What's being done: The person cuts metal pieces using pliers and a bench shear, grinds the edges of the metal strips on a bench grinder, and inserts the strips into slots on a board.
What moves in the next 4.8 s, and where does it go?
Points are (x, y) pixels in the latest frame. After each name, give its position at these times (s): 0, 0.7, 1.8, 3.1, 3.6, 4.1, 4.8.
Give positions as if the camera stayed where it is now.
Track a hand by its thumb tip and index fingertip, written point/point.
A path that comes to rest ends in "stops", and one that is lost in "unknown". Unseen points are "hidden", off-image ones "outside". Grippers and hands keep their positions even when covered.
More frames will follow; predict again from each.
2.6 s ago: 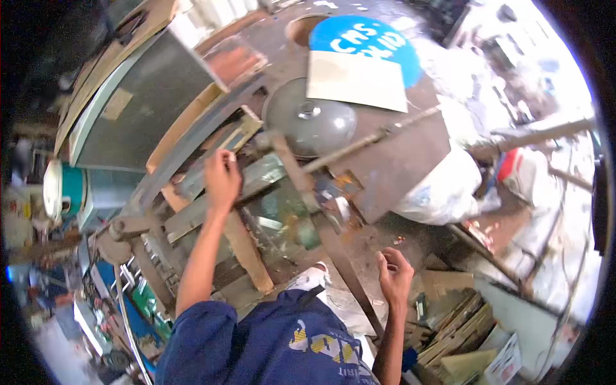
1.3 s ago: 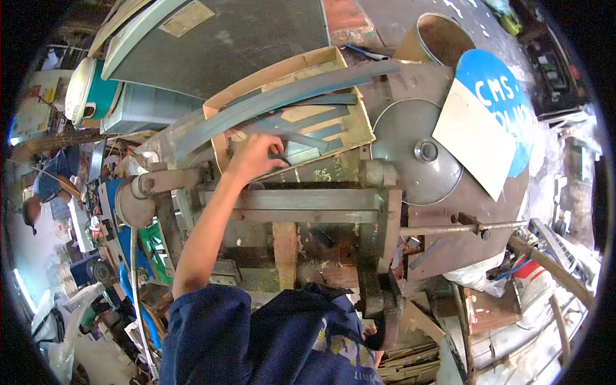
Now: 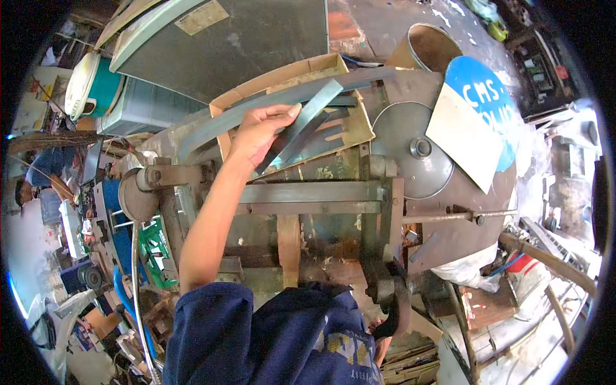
long dark steel strip: (304, 117) (311, 189) (363, 189) hidden outside outside outside
curved rusty bench shear lever: (400, 303) (392, 320) (451, 306) hidden hidden hidden hidden
left hand: (292, 109)/(299, 108) (310, 188)/(309, 177) (344, 197)/(360, 194) unknown
right hand: (380, 322)/(378, 322) (394, 349)/(386, 344) (407, 383)/outside unknown

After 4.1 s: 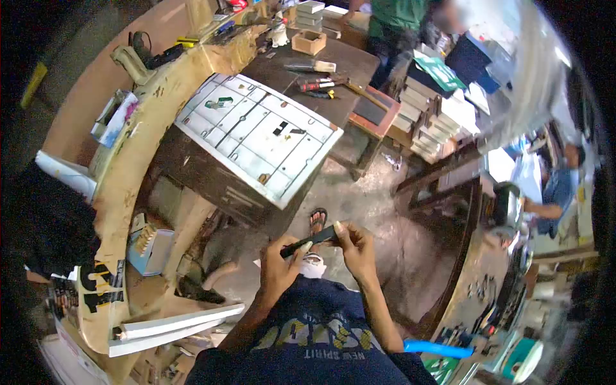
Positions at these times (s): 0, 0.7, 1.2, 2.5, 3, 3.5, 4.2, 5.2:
long dark steel strip: (310, 241) (269, 133) hidden (309, 132) stops
left hand: (306, 246)/(297, 248) (261, 145)/(258, 144) (301, 130)/(301, 128) (304, 132)/(304, 131) (304, 131)/(304, 130) (309, 130)/(305, 134) (298, 136)/(295, 135) (297, 141)/(296, 136)
right hand: (336, 226)/(330, 234) (300, 128)/(300, 124) (357, 126)/(359, 127) (320, 125)/(322, 129) (319, 127)/(322, 130) (332, 110)/(332, 111) (331, 116)/(333, 118) (313, 130)/(308, 129)

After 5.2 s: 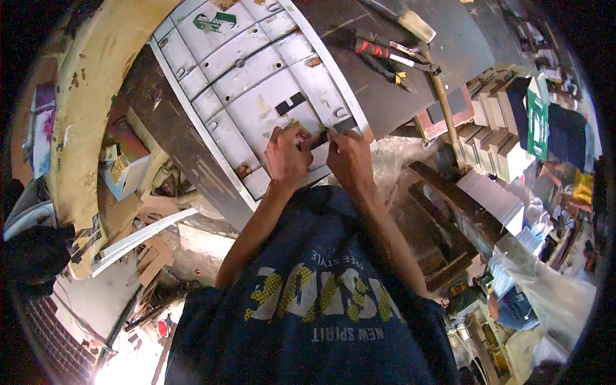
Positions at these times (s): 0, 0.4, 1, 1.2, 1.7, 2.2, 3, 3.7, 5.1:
long dark steel strip: (325, 136) (322, 133) (392, 339) (339, 384) (308, 379) (304, 372) (304, 369) stops
wooden block: hidden hidden hidden hidden (263, 362) (263, 362) (263, 362) (263, 362) (261, 377)
left hand: (304, 143)/(305, 135) (291, 139)/(294, 135) (394, 322)/(395, 317) (348, 376)/(351, 374) (311, 378)/(315, 377) (307, 373)/(310, 371) (299, 369)/(306, 368) (299, 370)/(304, 367) (311, 367)/(311, 366)
right hand: (333, 140)/(329, 132) (334, 182)/(329, 168) (390, 362)/(386, 353) outside (262, 383)/(262, 379) outside outside outside (258, 383)/(252, 382)

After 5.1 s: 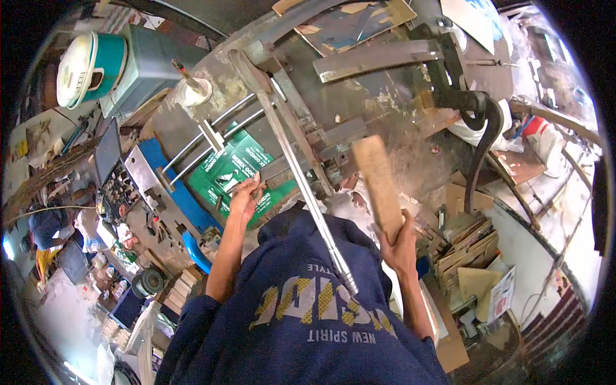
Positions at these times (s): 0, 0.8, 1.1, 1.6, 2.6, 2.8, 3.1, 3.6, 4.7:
long dark steel strip: (272, 172) (256, 152) (256, 206) (451, 231) (423, 46) (431, 43) stops
curved rusty bench shear lever: (486, 144) (486, 144) (486, 144) (486, 144) (499, 134) (512, 121) (506, 117) (500, 128) (485, 155)
wooden block: (379, 188) (364, 174) (373, 128) (361, 119) stops
left hand: (256, 178)/(257, 179) (242, 172)/(243, 170) (243, 213)/(243, 210) (410, 223)/(409, 220) (413, 46)/(404, 43) (425, 45)/(422, 38) (425, 49)/(430, 43) stops
right hand: (380, 226)/(402, 209) (362, 209)/(382, 194) (372, 162)/(391, 154) (487, 235)/(474, 237) (509, 184)/(504, 200) (536, 173)/(539, 187) (535, 163)/(537, 175) (530, 166)/(530, 184) (504, 189)/(499, 194)

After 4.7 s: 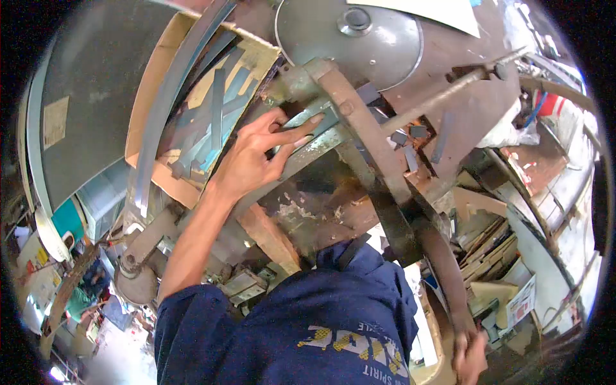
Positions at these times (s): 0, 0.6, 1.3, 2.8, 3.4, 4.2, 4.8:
long dark steel strip: (308, 127) (250, 148) (246, 96) outside hidden hidden hidden
short dark steel piece: (368, 93) (372, 101) (377, 110) outside (278, 383) outside (183, 366)
curved rusty bench shear lever: (446, 269) (413, 278) stops
left hand: (291, 148)/(310, 128) (255, 178)/(259, 128) (246, 149)/(234, 121) outside (292, 370)/(293, 372) (222, 382)/(220, 380) (190, 350)/(185, 346)
right hand: (456, 327)/(458, 319) (437, 181)/(437, 174) (370, 128)/(365, 115) outside (280, 376)/(280, 375) (211, 383)/(212, 380) (187, 362)/(184, 358)

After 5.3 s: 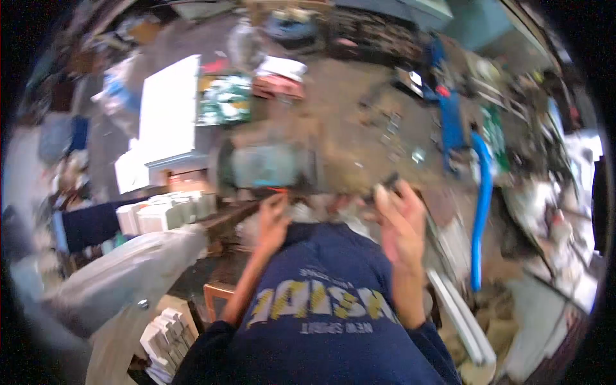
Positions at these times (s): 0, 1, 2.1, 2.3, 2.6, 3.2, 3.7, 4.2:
short dark steel piece: (387, 184) (411, 226) (365, 225) (357, 201) (344, 192) (331, 202) (327, 195) (337, 187)
left hand: (289, 217)/(288, 204) (382, 232)/(380, 222) (354, 225)/(355, 220) (295, 195)/(303, 201) (262, 171)/(278, 190) (262, 173)/(280, 183) stops
right hand: (381, 194)/(383, 185) (404, 234)/(410, 229) (373, 229)/(372, 219) (367, 206)/(366, 197) (353, 197)/(353, 192) (330, 207)/(331, 199) (331, 203)/(331, 192) (346, 194)/(347, 184)

